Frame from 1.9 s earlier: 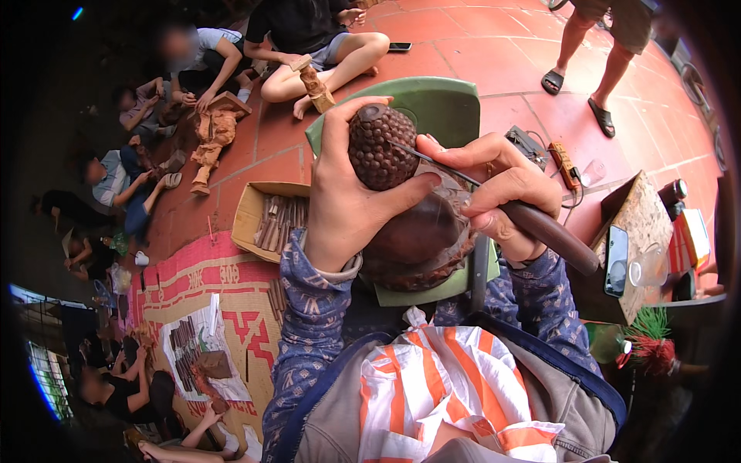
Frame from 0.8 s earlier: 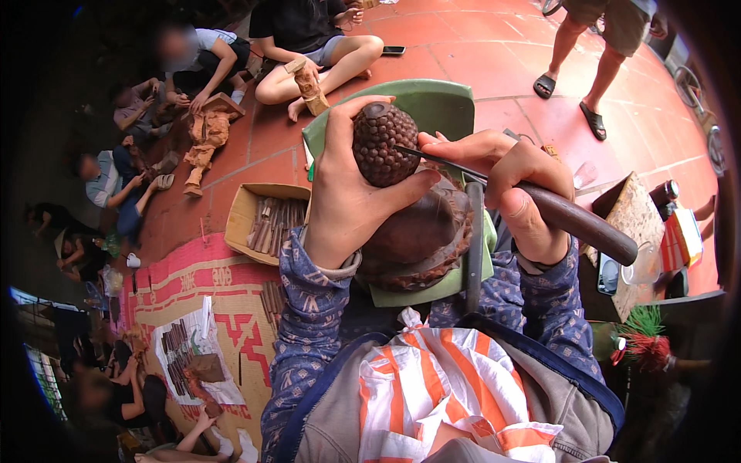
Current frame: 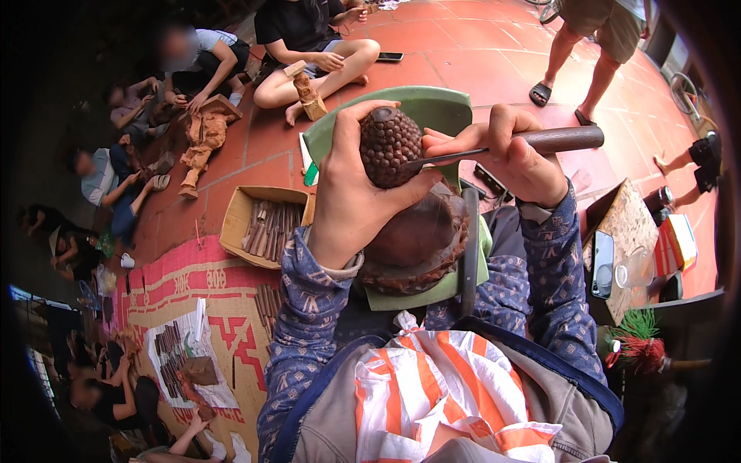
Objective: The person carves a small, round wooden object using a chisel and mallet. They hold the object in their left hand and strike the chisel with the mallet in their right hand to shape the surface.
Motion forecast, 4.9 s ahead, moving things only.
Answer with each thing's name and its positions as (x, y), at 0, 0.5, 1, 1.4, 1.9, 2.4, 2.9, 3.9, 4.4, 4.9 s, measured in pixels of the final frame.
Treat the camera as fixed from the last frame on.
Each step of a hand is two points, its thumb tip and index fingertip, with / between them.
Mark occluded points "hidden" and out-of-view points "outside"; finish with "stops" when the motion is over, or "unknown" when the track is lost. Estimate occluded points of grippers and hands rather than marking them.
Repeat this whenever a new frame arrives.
wooden-handled chisel: (509, 146) (520, 176) (531, 157) (531, 118) (539, 159) (523, 223) (530, 247) (499, 333) (481, 319) (490, 286)
dark flat bar mallet: (470, 251) (470, 251) (470, 251) (470, 251) (470, 251) (470, 251) (470, 251) (461, 231) (540, 204) (611, 303)
left hand: (432, 174)/(387, 106) (434, 175)/(385, 108) (438, 173)/(388, 107) (439, 171)/(386, 108) (437, 172)/(388, 107) (420, 191)/(403, 112) (411, 192)/(363, 93) (478, 324)/(521, 311) (485, 335)/(526, 328) (512, 344)/(525, 302)
right hand: (523, 139)/(504, 157) (497, 205)/(491, 190) (497, 190)/(490, 185) (507, 153)/(499, 158) (543, 191)/(508, 189) (523, 245)/(498, 218) (592, 287)/(506, 237) (449, 275)/(473, 241) (514, 236)/(529, 217) (577, 263)/(598, 245)

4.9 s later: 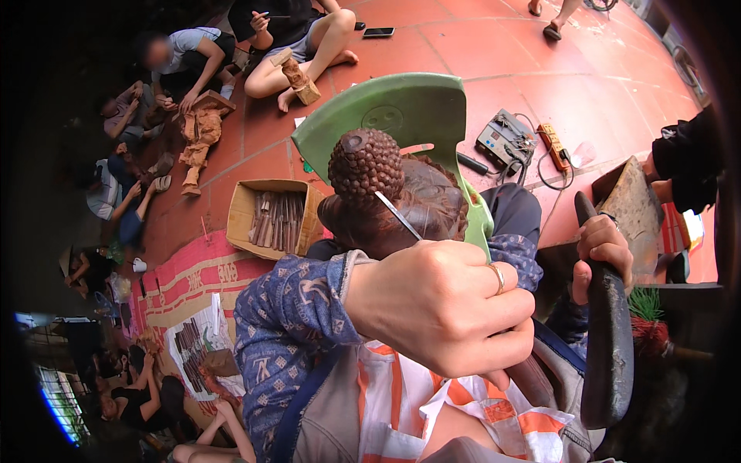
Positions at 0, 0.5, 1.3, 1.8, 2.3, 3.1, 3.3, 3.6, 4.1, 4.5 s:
wooden-handled chisel: (475, 301) (466, 306) (446, 310) (496, 309) (497, 301) (495, 300) (492, 297) (493, 305) (478, 295) (503, 289)
dark flat bar mallet: (604, 310) (597, 320) (601, 349) (647, 336) (646, 328) (643, 323) (640, 323) (650, 333) stops
left hand: (494, 356)/(508, 319) (489, 371)/(487, 321) (469, 388)/(470, 334) (523, 374)/(502, 315) (522, 358)/(513, 304) (532, 364)/(536, 308) (529, 367)/(528, 298) (516, 372)/(515, 307) (509, 308)/(515, 314) (539, 347)/(538, 299)
right hand: (571, 267)/(595, 249) (567, 262)/(592, 257) (621, 276)/(639, 299) (643, 245)/(662, 258) (635, 229)/(654, 244) (628, 247)/(646, 256) (625, 250)/(645, 257) (633, 256)/(652, 261) (643, 249)/(657, 258) (635, 249)/(650, 256)

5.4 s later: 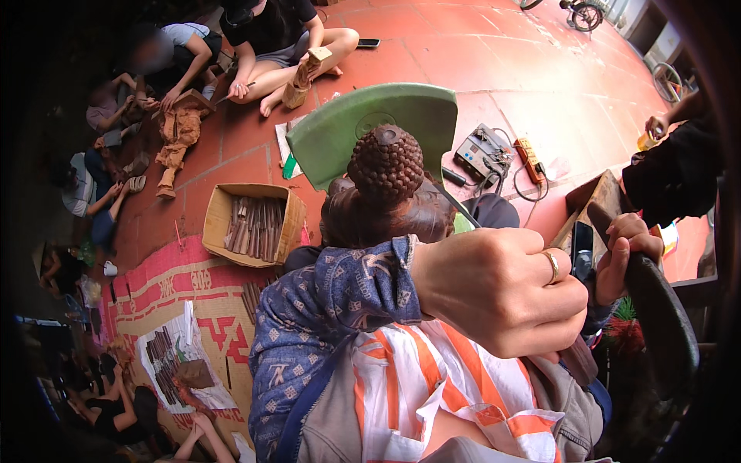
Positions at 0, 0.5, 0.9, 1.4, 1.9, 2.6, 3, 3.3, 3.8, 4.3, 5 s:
dark wooden Buddha statue: (386, 197) (386, 197) (386, 197) (386, 197) (386, 197) (386, 197) (386, 197) (386, 197) (386, 213) (389, 214) (393, 212)
wooden-handled chisel: (521, 284) (520, 231) (518, 244) (492, 282) (481, 273) (510, 200) (508, 205) (521, 174) (500, 169) (504, 159) (493, 117)
dark flat bar mallet: (654, 295) (625, 277) (616, 267) (473, 219) (457, 210) (465, 246) stops
left hand: (540, 317)/(563, 304) (563, 279)/(562, 236) (548, 287)/(553, 257) (484, 292)/(514, 263) (478, 291)/(499, 255) (438, 257)/(423, 252) (441, 248)/(430, 245) (396, 224)/(301, 140) (407, 188)/(344, 124) stops
right hand: (620, 240)/(629, 244) (566, 233)/(577, 225) (558, 222)/(568, 226) (466, 244)/(477, 230) (451, 259)/(468, 233) (576, 186)/(543, 154) (500, 202)/(494, 192) (507, 169)/(501, 167) (470, 163)/(470, 160) (462, 156)/(458, 152) (455, 133)/(447, 135)

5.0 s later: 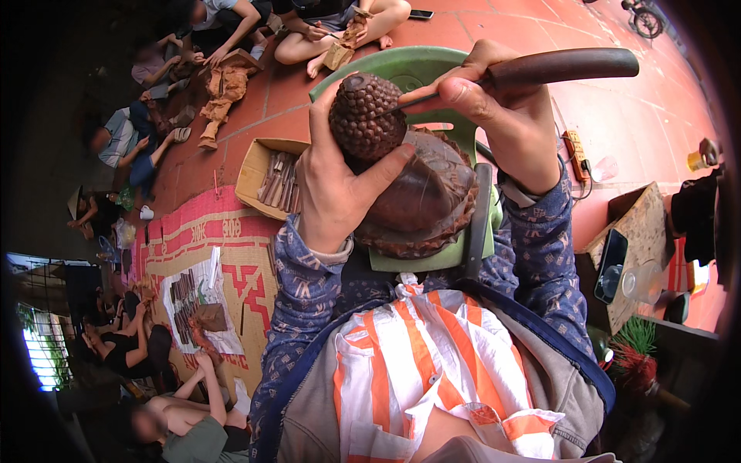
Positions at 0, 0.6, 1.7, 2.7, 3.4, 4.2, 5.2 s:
wooden-handled chisel: (500, 74) (503, 61) (497, 84) (514, 99) (534, 154) (508, 189) (531, 154)
right hand: (449, 87)/(447, 92) (463, 80)/(465, 87) (456, 86)/(453, 92) (461, 98)/(466, 100) (459, 124)/(479, 127) (431, 153)/(455, 140) (453, 127)/(460, 130)

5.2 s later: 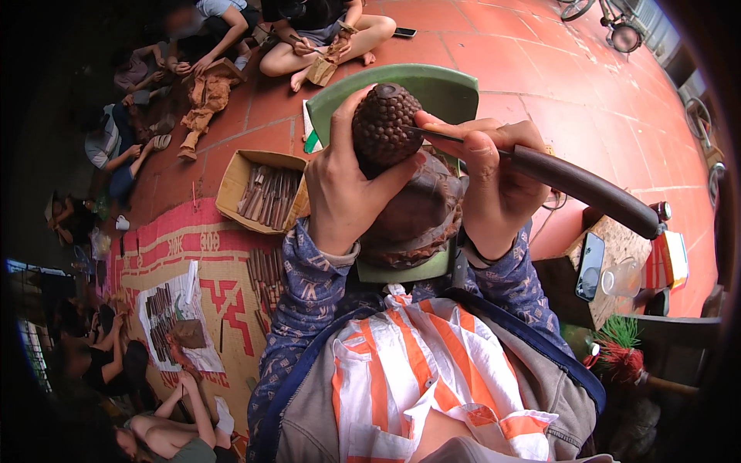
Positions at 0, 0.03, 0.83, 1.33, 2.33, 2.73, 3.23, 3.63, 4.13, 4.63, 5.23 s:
wooden-handled chisel: (530, 162) (530, 165) (520, 128) (531, 124) (498, 42) (436, 29) (571, 118) (537, 165) (529, 166) (521, 145) (516, 73)
left hand: (424, 156)/(367, 89) (424, 157)/(367, 89) (425, 156)/(367, 88) (424, 159)/(367, 90) (427, 157)/(367, 90) (425, 156)/(367, 90) (426, 160)/(366, 90) (432, 184)/(363, 92) (426, 160)/(366, 89) stops
right hand: (465, 138)/(469, 141) (461, 141)/(468, 142) (484, 120)/(477, 130) (463, 122)/(468, 110) (434, 106)/(458, 96) (408, 74)/(419, 72) (533, 116)/(531, 124) (495, 164)/(499, 159) (459, 143)/(477, 135) (474, 132)/(474, 130) (455, 88)/(457, 75)

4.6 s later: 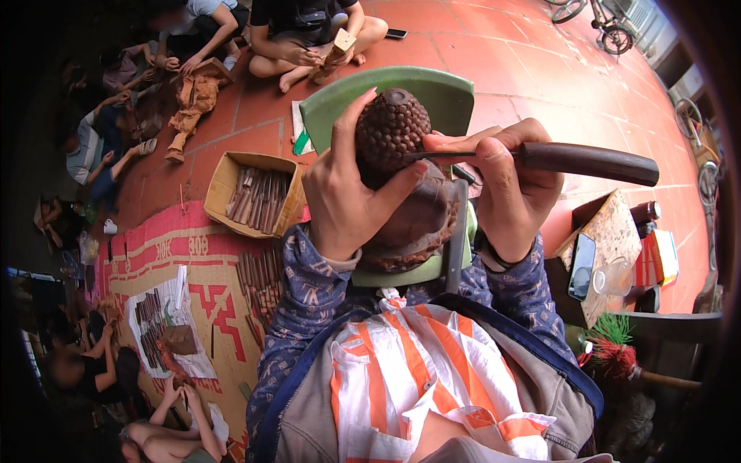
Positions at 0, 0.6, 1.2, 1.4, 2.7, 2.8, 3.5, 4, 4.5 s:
wooden-handled chisel: (527, 155) (527, 84) (479, 45) (500, 51) (483, 43) (512, 61) (540, 110) (544, 129) (522, 76)
right hand: (480, 141)/(480, 139) (465, 96)/(467, 83) (429, 93)/(434, 81) (448, 96)/(456, 86) (433, 91)/(444, 85) (455, 92)/(466, 92) (473, 114)/(474, 113) (466, 135)/(480, 133) (455, 102)/(477, 104)

